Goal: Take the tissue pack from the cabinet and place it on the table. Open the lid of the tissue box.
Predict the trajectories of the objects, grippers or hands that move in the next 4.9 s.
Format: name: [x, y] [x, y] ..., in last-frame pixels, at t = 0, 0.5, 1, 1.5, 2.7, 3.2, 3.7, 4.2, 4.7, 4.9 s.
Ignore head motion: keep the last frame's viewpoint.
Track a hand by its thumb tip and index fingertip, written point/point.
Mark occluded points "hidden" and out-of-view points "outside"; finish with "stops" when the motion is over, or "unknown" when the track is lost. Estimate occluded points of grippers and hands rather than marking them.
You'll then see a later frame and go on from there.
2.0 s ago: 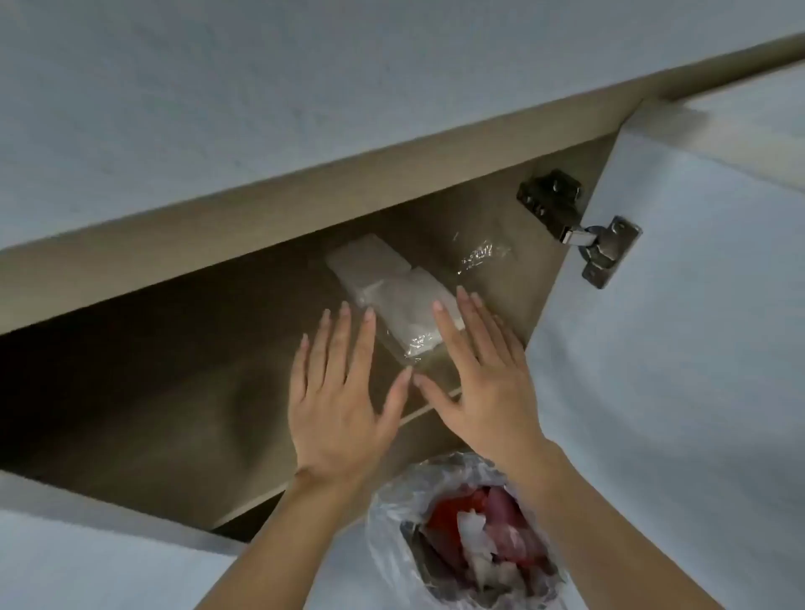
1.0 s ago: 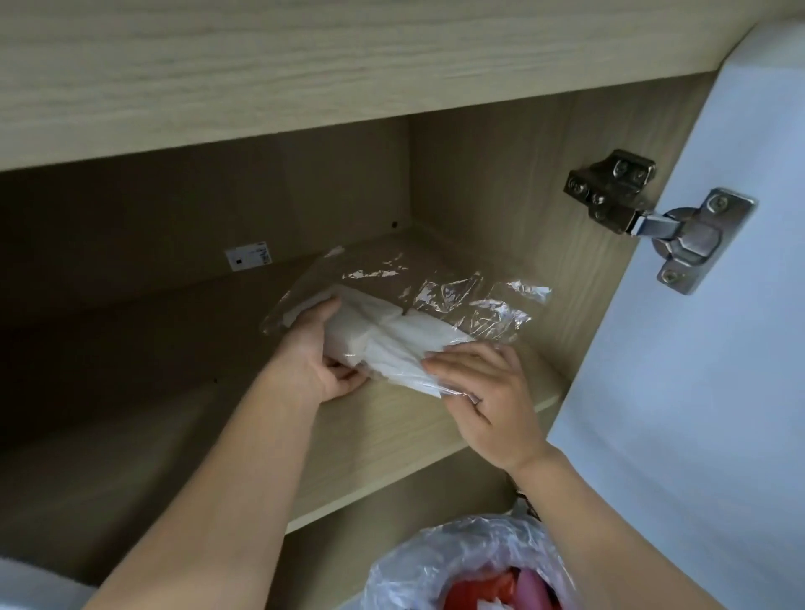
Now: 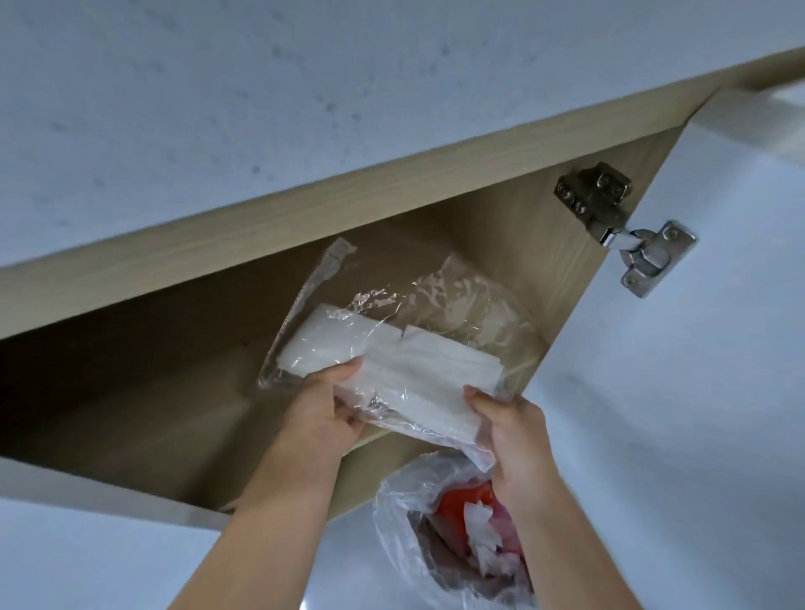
clear plastic tissue bag: [396, 352] [445, 389] hidden hidden outside outside outside outside stops
stack of white tissues: [337, 347] [349, 370] hidden hidden outside outside outside outside stops
stack of white tissues: [440, 384] [531, 426] hidden hidden outside outside outside outside stops
left hand: [373, 363]/[359, 366] [411, 390]/[398, 380] unknown
right hand: [457, 393]/[462, 386] [557, 429]/[563, 404] unknown

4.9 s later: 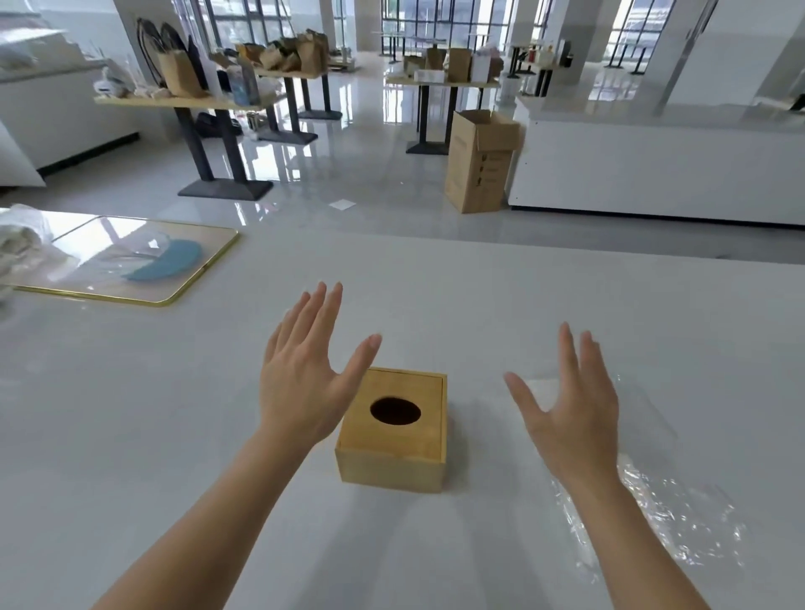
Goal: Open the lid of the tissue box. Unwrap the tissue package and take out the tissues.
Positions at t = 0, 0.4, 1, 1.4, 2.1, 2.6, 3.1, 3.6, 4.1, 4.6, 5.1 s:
wooden tissue box lid with oval hole: [395, 411] [395, 411] [395, 411] [392, 412] [395, 377] [409, 375] [408, 361] stops
left hand: [377, 335]/[338, 280] [334, 357]/[309, 300] [364, 464]/[368, 371] [364, 462]/[370, 372] [378, 378]/[378, 373] [368, 374]/[367, 372] [373, 364]/[372, 365] [364, 337]/[350, 298] [467, 350]/[440, 294] [614, 420]/[575, 366] [641, 487]/[570, 413]
right hand: [507, 370]/[564, 322] [400, 382]/[447, 321] [363, 474]/[382, 386] [386, 470]/[400, 426] [394, 392]/[394, 368] [443, 393]/[442, 383] [442, 376]/[441, 374] [452, 371]/[482, 324] [533, 389]/[572, 326] [688, 450]/[723, 386] [674, 468]/[703, 437]

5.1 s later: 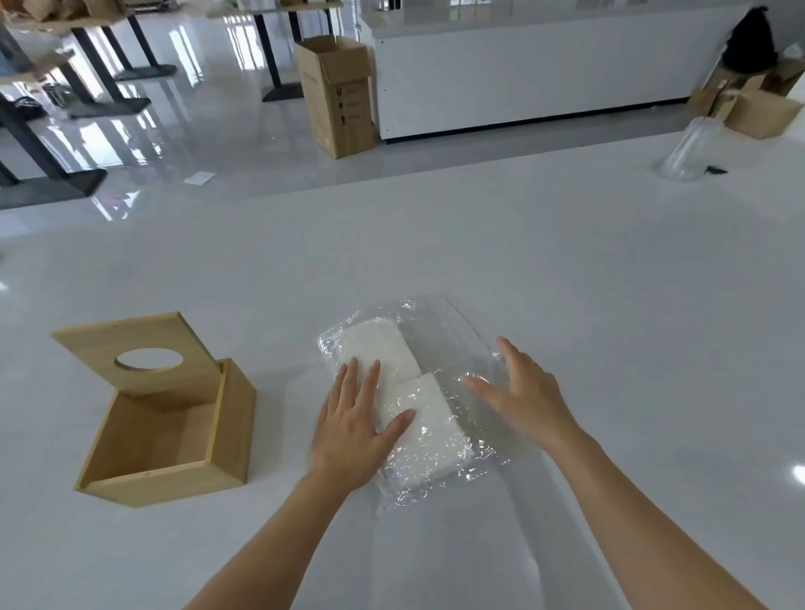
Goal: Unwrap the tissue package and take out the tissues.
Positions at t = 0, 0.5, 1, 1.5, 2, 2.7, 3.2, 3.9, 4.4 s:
clear plastic tissue bag: [415, 396] [446, 369] [391, 397] [390, 439] [416, 455] [434, 452] [422, 438] [419, 436] [440, 424]
stack of white tissues: [379, 351] [398, 348] [403, 346] [401, 356] [384, 351] [368, 343] stops
stack of white tissues: [425, 428] [482, 400] [489, 365] [467, 388] [464, 360] [447, 334] stops
left hand: [412, 412]/[372, 353] [463, 390]/[411, 361] [312, 302]/[331, 315] [321, 412]/[339, 386] [341, 441]/[341, 372] [437, 478]/[412, 387] [432, 555]/[442, 523] [418, 452]/[419, 465] [423, 412]/[420, 422]
right hand: [464, 376]/[496, 335] [485, 323]/[482, 306] [421, 427]/[382, 361] [463, 381]/[456, 375] [462, 378]/[489, 368] [469, 340]/[489, 320] [476, 364]/[488, 344] [405, 516]/[385, 524] [410, 451]/[402, 461]

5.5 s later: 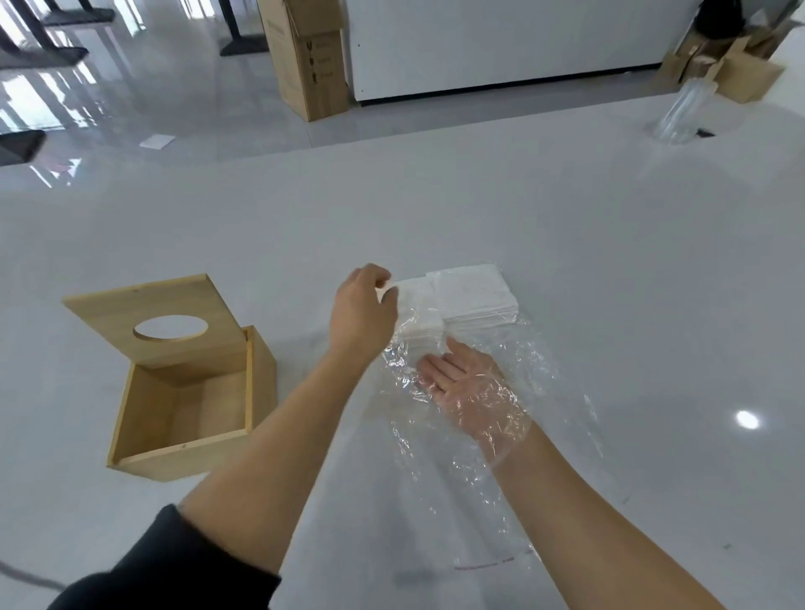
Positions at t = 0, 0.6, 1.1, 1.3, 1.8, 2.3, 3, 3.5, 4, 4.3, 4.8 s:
clear plastic tissue bag: [478, 377] [497, 379] [494, 378] [494, 379] [507, 360] [469, 364] [477, 361] [473, 373] [438, 360] [436, 368] [441, 358]
stack of white tissues: [413, 308] [384, 319] [387, 328] [383, 332] [410, 352] [409, 394] [447, 378] [451, 390] [510, 358] [555, 329] [621, 272]
stack of white tissues: [473, 297] [455, 286] [451, 287] [444, 284] [419, 282] [364, 326] [382, 326] [409, 306] [386, 306] stops
left hand: [391, 286]/[388, 274] [374, 301]/[354, 290] [365, 296]/[361, 313] [346, 298]/[345, 315] [325, 326]/[331, 326] [313, 407]/[313, 408] [309, 405]/[314, 409] [417, 337]/[426, 324] [393, 337]/[404, 313] [392, 336]/[403, 315] [393, 340]/[402, 322]
right hand: [435, 329]/[410, 339] [414, 325]/[407, 335] [397, 331]/[402, 346] [398, 332]/[402, 347] [422, 338]/[425, 348] [422, 368]/[416, 365] [446, 350]/[444, 353] [454, 385]/[447, 376] [504, 339]/[503, 347] [554, 316]/[554, 314] [625, 253]/[628, 253]

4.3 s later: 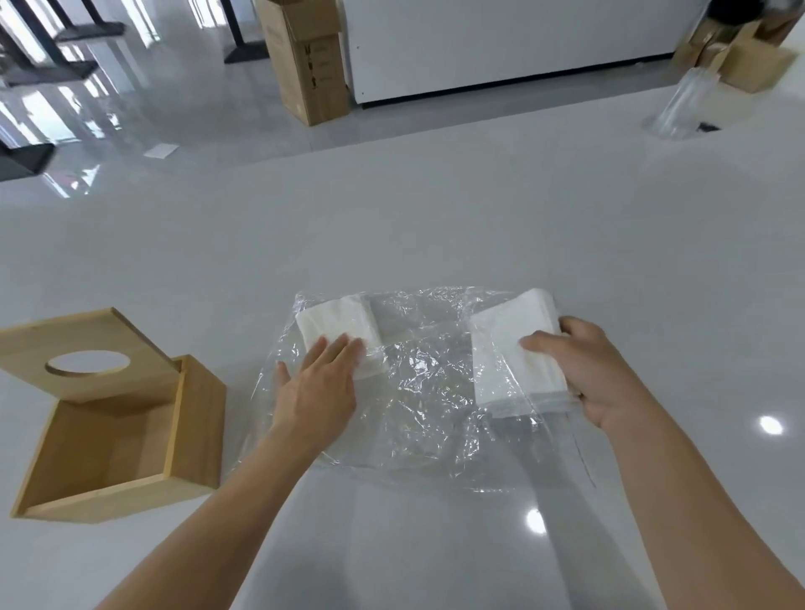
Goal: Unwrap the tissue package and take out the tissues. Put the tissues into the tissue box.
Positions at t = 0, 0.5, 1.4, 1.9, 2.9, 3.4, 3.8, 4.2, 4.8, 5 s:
clear plastic tissue bag: [409, 387] [414, 376] [484, 356] stops
stack of white tissues: [519, 353] [584, 294] [242, 374] [70, 419] [47, 449] [66, 479] [65, 488] [79, 425] [81, 437] [85, 437]
wooden tissue box lid with oval hole: [85, 362] [85, 362] [85, 362] [85, 362] [85, 362] [17, 374] outside outside stops
left hand: [346, 361]/[361, 337] [348, 365]/[360, 343] [218, 377]/[250, 363] [4, 405]/[71, 415] [8, 457]/[58, 441] [51, 387]/[58, 373] [69, 368]/[63, 390] [47, 364]/[68, 366] [61, 394]/[53, 366] [48, 417]/[54, 368]
right hand: [518, 340]/[521, 336] [589, 272]/[596, 270] [245, 352]/[258, 334] [136, 399]/[146, 380] [91, 428]/[120, 421] [106, 451]/[122, 435] [113, 448]/[114, 444] [133, 403]/[129, 402] [121, 410]/[126, 393] [130, 409]/[145, 385]

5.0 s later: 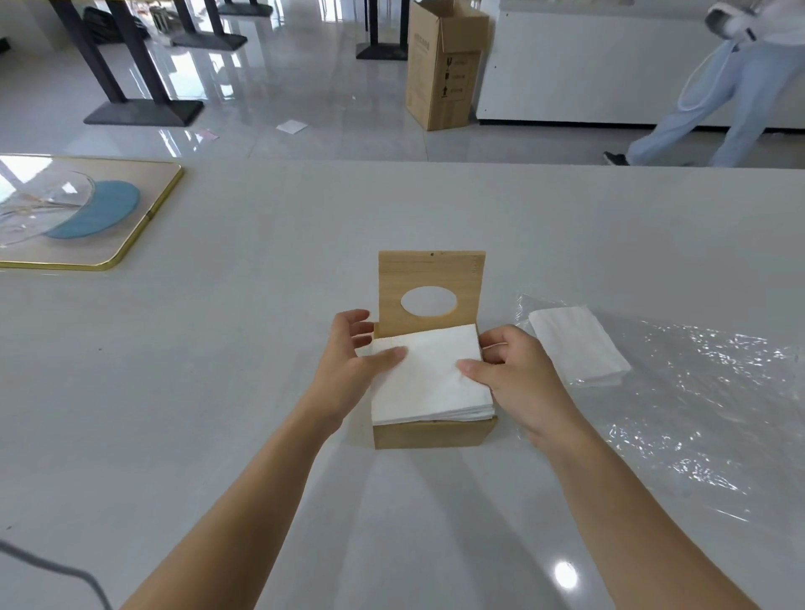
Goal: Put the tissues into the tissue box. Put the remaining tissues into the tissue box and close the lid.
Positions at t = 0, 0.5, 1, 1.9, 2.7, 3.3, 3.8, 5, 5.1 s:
stack of white tissues: [431, 375] [424, 373] [438, 372] [454, 374] [445, 350] [449, 361] [468, 380] stops
left hand: [404, 350]/[373, 308] [417, 374]/[380, 313] [413, 374]/[404, 378] [421, 373]/[417, 389] [429, 366]/[432, 355] [437, 363]/[421, 371] [464, 338]/[458, 316] [768, 435]/[703, 368] [770, 437]/[705, 371]
right hand: [457, 361]/[468, 344] [453, 361]/[472, 346] [474, 360]/[483, 329] [494, 384]/[476, 381] [480, 418]/[464, 390] [472, 372]/[452, 365] [499, 352]/[497, 325] outside outside

